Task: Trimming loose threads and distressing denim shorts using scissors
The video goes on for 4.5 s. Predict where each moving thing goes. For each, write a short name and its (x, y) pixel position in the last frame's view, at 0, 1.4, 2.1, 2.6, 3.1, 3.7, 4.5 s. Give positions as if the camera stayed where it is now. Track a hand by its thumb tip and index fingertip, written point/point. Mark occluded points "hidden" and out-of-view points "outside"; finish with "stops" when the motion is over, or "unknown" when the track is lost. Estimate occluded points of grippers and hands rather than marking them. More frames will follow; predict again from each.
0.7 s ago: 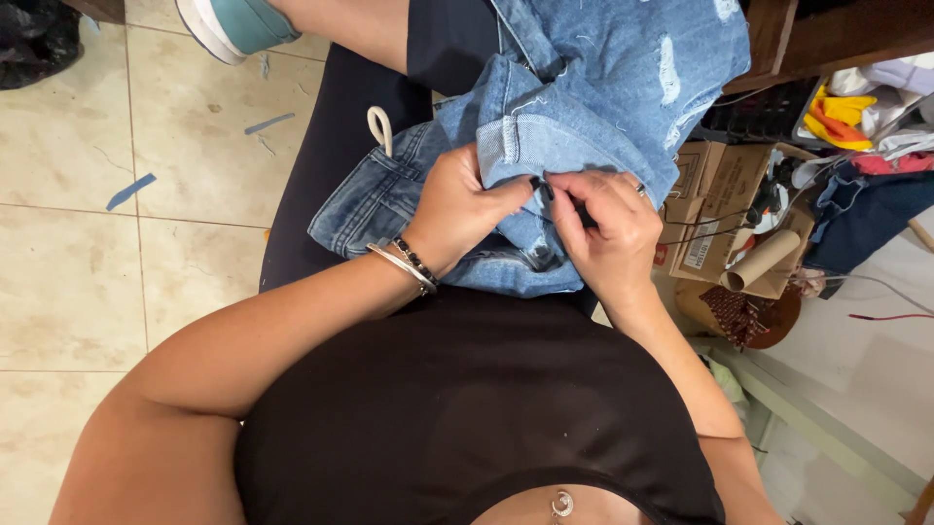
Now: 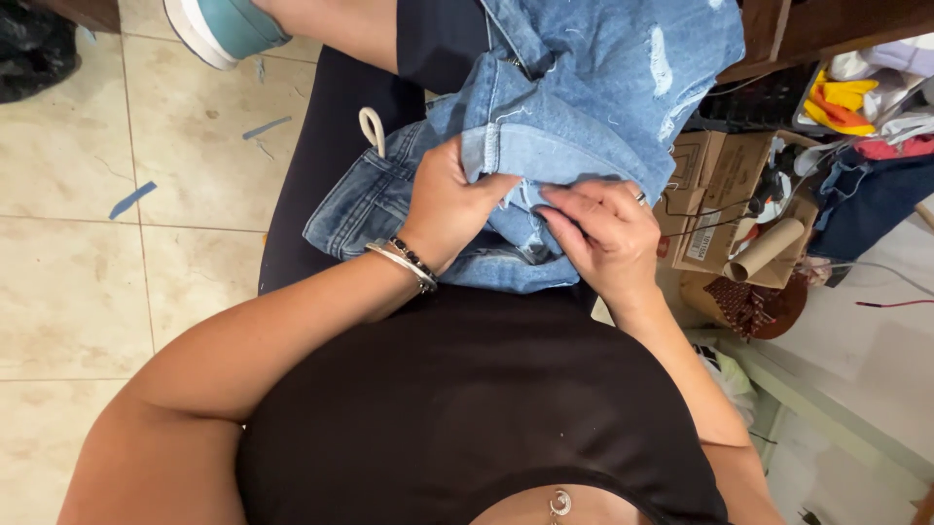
distressed blue denim shorts: (555, 134) (565, 145) (562, 150) (566, 145) (571, 154) (580, 198) (580, 198)
left hand: (516, 164)/(510, 160) (516, 177)/(508, 149) (500, 184)/(491, 151) (489, 189)/(489, 152) (406, 197)/(399, 145) outside/(222, 17) unknown
right hand: (544, 205)/(549, 195) (569, 226)/(584, 222) (595, 222)/(575, 213) (599, 224)/(567, 205) (619, 261)/(601, 232) outside unknown

